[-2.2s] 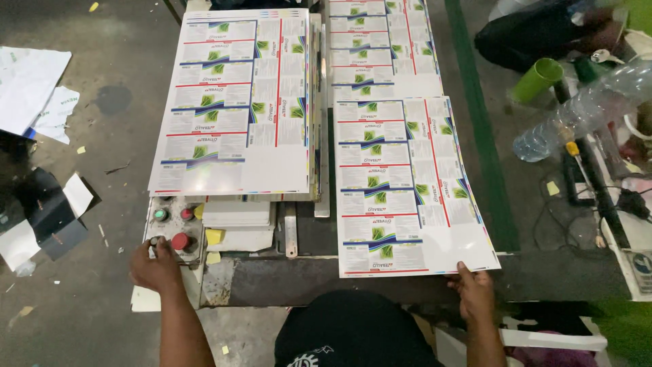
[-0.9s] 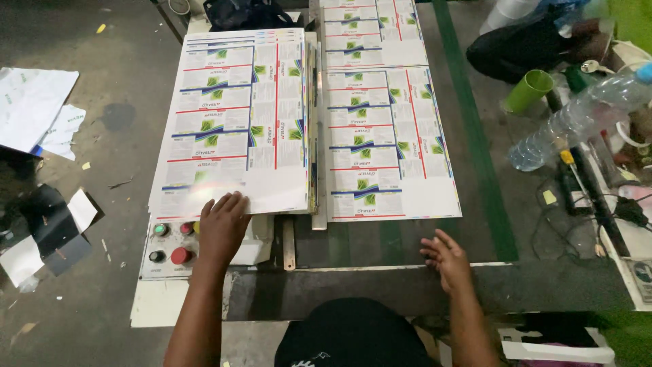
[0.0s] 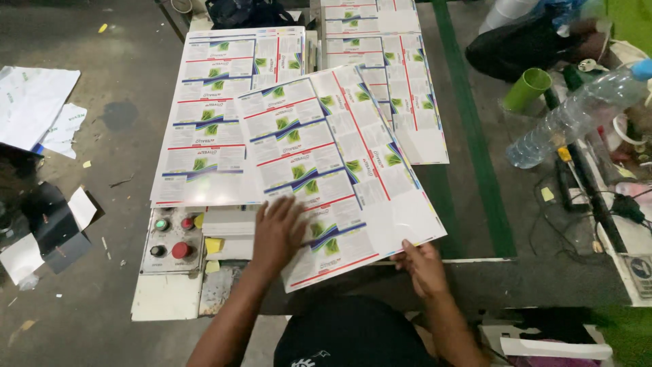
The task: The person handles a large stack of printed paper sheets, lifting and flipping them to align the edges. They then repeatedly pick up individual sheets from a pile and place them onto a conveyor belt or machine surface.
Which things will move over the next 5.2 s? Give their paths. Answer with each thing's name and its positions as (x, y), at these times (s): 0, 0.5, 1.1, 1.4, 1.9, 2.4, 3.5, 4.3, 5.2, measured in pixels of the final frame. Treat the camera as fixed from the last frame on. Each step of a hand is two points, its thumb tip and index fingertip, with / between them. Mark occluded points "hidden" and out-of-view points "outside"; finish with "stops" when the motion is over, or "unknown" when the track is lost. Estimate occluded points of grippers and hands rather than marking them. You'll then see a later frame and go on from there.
printed label sheet: (331, 171) (394, 182) (400, 188) (396, 182) (371, 48) stops
printed label sheet: (219, 117) (236, 123) (244, 133) (245, 134) (244, 142) (282, 172) (402, 189) (415, 189) (394, 150)
printed label sheet: hidden hidden hidden hidden hidden (223, 65) (223, 65) (239, 109) (236, 117)
left hand: (304, 224)/(301, 206) (259, 217)/(250, 195) (258, 214)/(256, 204) (260, 215)/(258, 206) (259, 222)/(257, 211) (341, 256)/(338, 244) (268, 214)/(249, 183) (247, 197)/(249, 186) (249, 202)/(249, 193)
right hand: (405, 244)/(400, 241) (446, 263)/(442, 262) (447, 273)/(445, 271) (442, 266)/(439, 264) (438, 247)/(437, 237) (362, 255)/(356, 245) (467, 277)/(467, 271) (472, 272)/(471, 267) (446, 219)/(440, 218)

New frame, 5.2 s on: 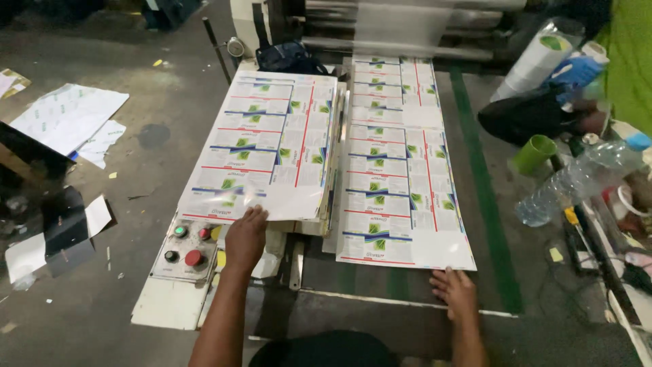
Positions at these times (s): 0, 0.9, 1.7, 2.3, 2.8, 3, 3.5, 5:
printed label sheet: (402, 192) (391, 94) (391, 94) (391, 94) (391, 94) (391, 94) (391, 94) hidden
printed label sheet: (267, 145) (267, 145) (362, 206) (414, 221) (405, 201) (406, 192) (389, 87) (389, 87)
printed label sheet: hidden hidden (259, 140) (270, 138) (274, 139) (268, 139) (280, 172) (415, 232)
printed label sheet: hidden hidden hidden hidden hidden hidden (272, 87) (269, 138)
left hand: (263, 222)/(265, 214) (262, 218)/(264, 214) (321, 248)/(321, 228) (268, 214)/(269, 204) (267, 210)/(267, 206) (266, 210)/(266, 209) (306, 242)/(307, 232) (276, 212)/(275, 207)
right hand: (448, 268)/(443, 266) (344, 334)/(325, 326) (411, 282)/(409, 279) (460, 312)/(459, 307) (444, 290)/(443, 284) (439, 264)/(438, 261) (421, 280)/(418, 272) (470, 320)/(474, 312)

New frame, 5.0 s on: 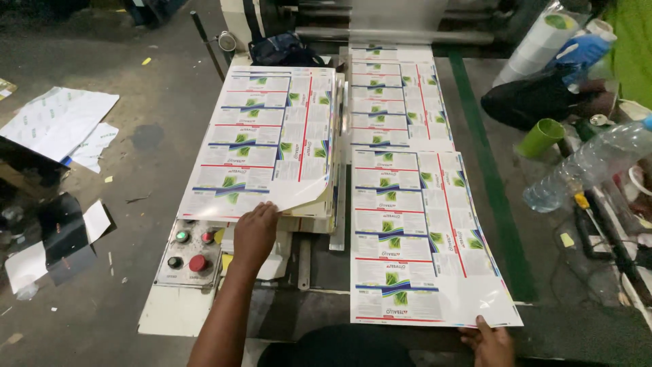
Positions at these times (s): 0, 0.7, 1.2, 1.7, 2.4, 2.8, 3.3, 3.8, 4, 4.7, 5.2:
printed label sheet: (421, 232) (416, 223) (415, 198) (391, 95) stops
printed label sheet: (265, 141) (267, 136) (265, 148) (260, 158) (318, 214) (407, 205) (425, 232) (421, 228) (418, 218) (403, 134) (403, 134)
printed label sheet: hidden hidden hidden hidden (216, 146) (216, 146) (263, 140) (268, 140) (266, 143) (313, 196) (383, 213)
left hand: (275, 216)/(275, 211) (274, 213)/(273, 209) (268, 224)/(273, 218) (280, 218)/(283, 211) (337, 266)/(337, 248) (297, 219)/(291, 200) (280, 210)/(281, 205) (282, 213)/(282, 208) (281, 212)/(281, 207) (366, 280)/(367, 265) (293, 213)/(281, 197)
right hand: (478, 317)/(482, 309) (472, 310)/(471, 305) (455, 259)/(454, 259) (425, 283)/(422, 276) (412, 274)/(408, 270) (476, 295)/(475, 285) (484, 324)/(481, 320) (466, 317)/(463, 312) (460, 292)/(457, 288) (389, 280)/(385, 269) (454, 290)/(452, 282)

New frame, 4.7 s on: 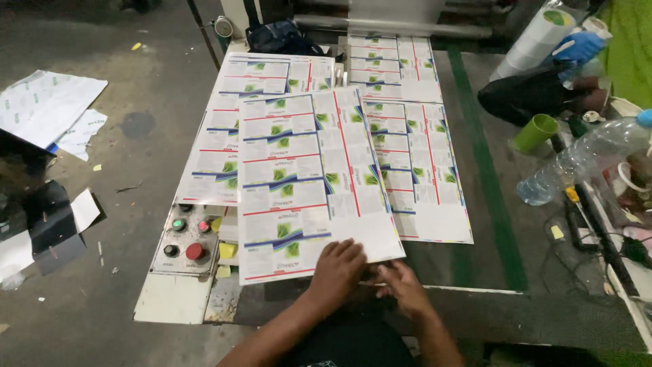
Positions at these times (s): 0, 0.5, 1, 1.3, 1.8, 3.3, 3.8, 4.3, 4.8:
printed label sheet: (311, 181) (377, 202) (414, 223) (414, 225) (412, 221) (397, 103) stops
printed label sheet: (226, 117) (226, 117) (260, 131) (271, 141) (296, 150) (314, 192) (388, 209) (410, 217) (410, 218)
left hand: (360, 267)/(362, 253) (288, 203)/(276, 187) (272, 206)/(271, 198) (283, 207)/(282, 199) (278, 217)/(277, 212) (292, 244)/(287, 227) (160, 255)/(149, 258) stops
right hand: (383, 269)/(378, 258) (445, 277)/(442, 270) (471, 302)/(473, 295) (471, 307)/(472, 298) (465, 307)/(466, 298) (385, 263)/(380, 260) (448, 293)/(447, 287) (461, 311)/(460, 306) (459, 310)/(458, 303)

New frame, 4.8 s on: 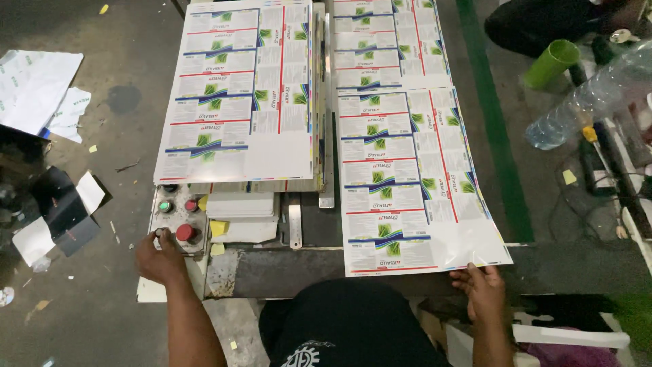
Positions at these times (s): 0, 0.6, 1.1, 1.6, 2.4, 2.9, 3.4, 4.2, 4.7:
printed label sheet: (413, 178) (413, 170) (412, 134) (399, 9) stops
printed label sheet: (240, 88) (240, 88) (242, 92) (275, 135) (395, 162) (420, 174) (406, 157) (394, 24) (394, 24)
printed label sheet: hidden hidden hidden (216, 24) (216, 24) (245, 107) (251, 113) (297, 154) (353, 168)
left hand: (164, 233)/(157, 236) (189, 202)/(161, 198) (266, 189)/(256, 169) (323, 207)/(321, 196) (287, 179)/(271, 157) (271, 192)/(270, 179) (274, 196)/(273, 183) (362, 238)/(360, 220) (284, 184)/(274, 165)
right hand: (470, 265)/(469, 257) (462, 259)/(461, 252) (450, 208)/(448, 203) (391, 221)/(388, 209) (446, 241)/(441, 236) (461, 259)/(458, 255) (445, 236)/(441, 233) (379, 234)/(371, 220) (443, 233)/(439, 227)

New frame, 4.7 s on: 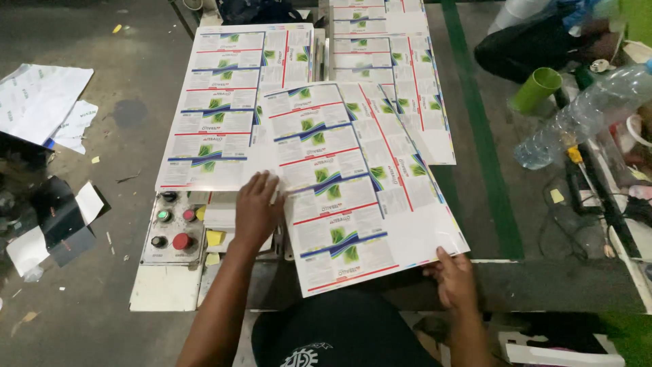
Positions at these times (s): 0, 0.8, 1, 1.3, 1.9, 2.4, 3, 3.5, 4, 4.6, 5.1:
printed label sheet: (354, 183) (412, 188) (405, 186) (403, 174) (393, 53) stops
printed label sheet: (232, 104) (254, 117) (258, 121) (260, 126) (271, 157) (340, 169) (415, 182) (411, 191) (401, 177) (410, 136) (410, 136)
printed label sheet: hidden hidden hidden hidden (180, 117) (180, 117) (247, 115) (276, 122) (280, 135) (304, 164) (352, 176)
left hand: (286, 197)/(277, 179) (266, 190)/(265, 183) (273, 199)/(271, 192) (278, 204)/(276, 196) (334, 232)/(330, 223) (318, 214)/(313, 197) (272, 209)/(265, 190) (282, 199)/(280, 190) (283, 207)/(281, 199) (341, 241)/(340, 227) (300, 209)/(298, 192)
right hand: (440, 249)/(436, 243) (476, 277)/(476, 269) (470, 277)/(469, 271) (459, 255)/(459, 248) (404, 245)/(402, 235) (417, 239)/(413, 233) (469, 271)/(467, 268) (466, 281)/(463, 276) (451, 259)/(449, 254) (391, 250)/(387, 237) (426, 252)/(422, 245)

